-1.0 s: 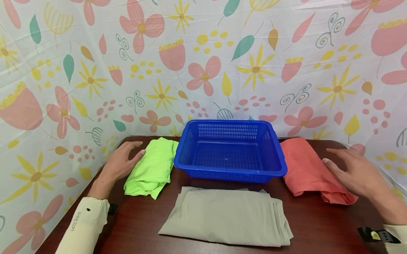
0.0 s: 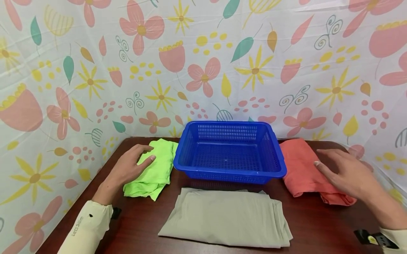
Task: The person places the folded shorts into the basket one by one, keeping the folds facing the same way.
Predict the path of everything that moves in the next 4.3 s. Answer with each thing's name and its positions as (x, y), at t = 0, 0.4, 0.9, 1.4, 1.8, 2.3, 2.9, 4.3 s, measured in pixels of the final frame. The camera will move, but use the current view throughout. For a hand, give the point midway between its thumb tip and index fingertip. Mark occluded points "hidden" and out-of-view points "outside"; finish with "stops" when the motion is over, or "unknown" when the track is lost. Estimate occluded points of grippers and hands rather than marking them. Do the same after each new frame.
left hand: (160, 154) (164, 158) (170, 163) (175, 168) (180, 173) (186, 178) (190, 181) (195, 189)
right hand: (321, 158) (318, 159) (313, 163) (307, 167) (302, 170) (297, 174) (289, 178) (276, 186)

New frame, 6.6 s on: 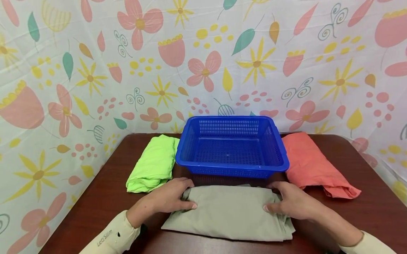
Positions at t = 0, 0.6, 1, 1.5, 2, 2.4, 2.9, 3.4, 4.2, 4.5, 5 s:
folded khaki shorts: (229, 212) (229, 213) (229, 214) (230, 214) (230, 215) (230, 215) (230, 214) (231, 213) (233, 209) (234, 204) (235, 193)
left hand: (202, 199) (203, 201) (203, 201) (203, 202) (202, 202) (201, 202) (201, 201) (201, 201) (203, 194) (203, 188) (202, 177)
right hand: (271, 200) (269, 204) (268, 204) (268, 203) (269, 203) (270, 202) (270, 201) (273, 201) (276, 193) (276, 188) (277, 178)

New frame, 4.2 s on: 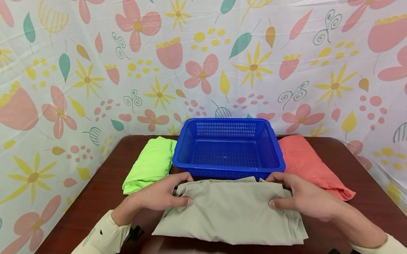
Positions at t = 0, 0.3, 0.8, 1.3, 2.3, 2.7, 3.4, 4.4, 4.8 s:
folded khaki shorts: (230, 211) (231, 206) (232, 195) (232, 185) (231, 170) (230, 164) (230, 155) (228, 145) (227, 143)
left hand: (199, 196) (200, 190) (199, 178) (200, 170) (198, 156) (199, 151) (200, 143) (199, 134) (199, 133)
right hand: (272, 195) (273, 190) (273, 180) (274, 171) (271, 158) (271, 153) (269, 143) (267, 133) (265, 130)

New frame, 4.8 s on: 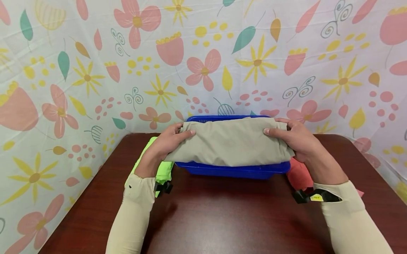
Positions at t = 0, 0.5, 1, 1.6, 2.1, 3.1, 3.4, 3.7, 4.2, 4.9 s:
folded khaki shorts: (230, 142) (230, 142) (230, 144) (230, 147) (230, 149) (230, 151) (230, 152) stops
left hand: (201, 132) (202, 132) (200, 132) (202, 134) (203, 136) (207, 138) (208, 140) (208, 141) (209, 143) (209, 145)
right hand: (270, 129) (268, 128) (266, 131) (264, 134) (267, 135) (264, 139) (264, 140) (263, 141) (261, 142) (261, 144)

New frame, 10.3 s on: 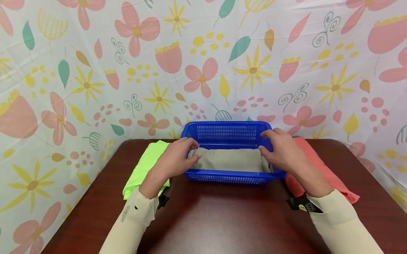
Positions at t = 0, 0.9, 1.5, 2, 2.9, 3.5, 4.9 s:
folded coral shorts: (312, 168) (312, 168) (312, 168) (310, 169) (310, 173) (311, 177) (314, 188)
left hand: (206, 152) (197, 166) (195, 170) stops
right hand: (267, 142) (292, 141) (301, 149) (302, 154) (305, 164) (307, 169) (311, 179)

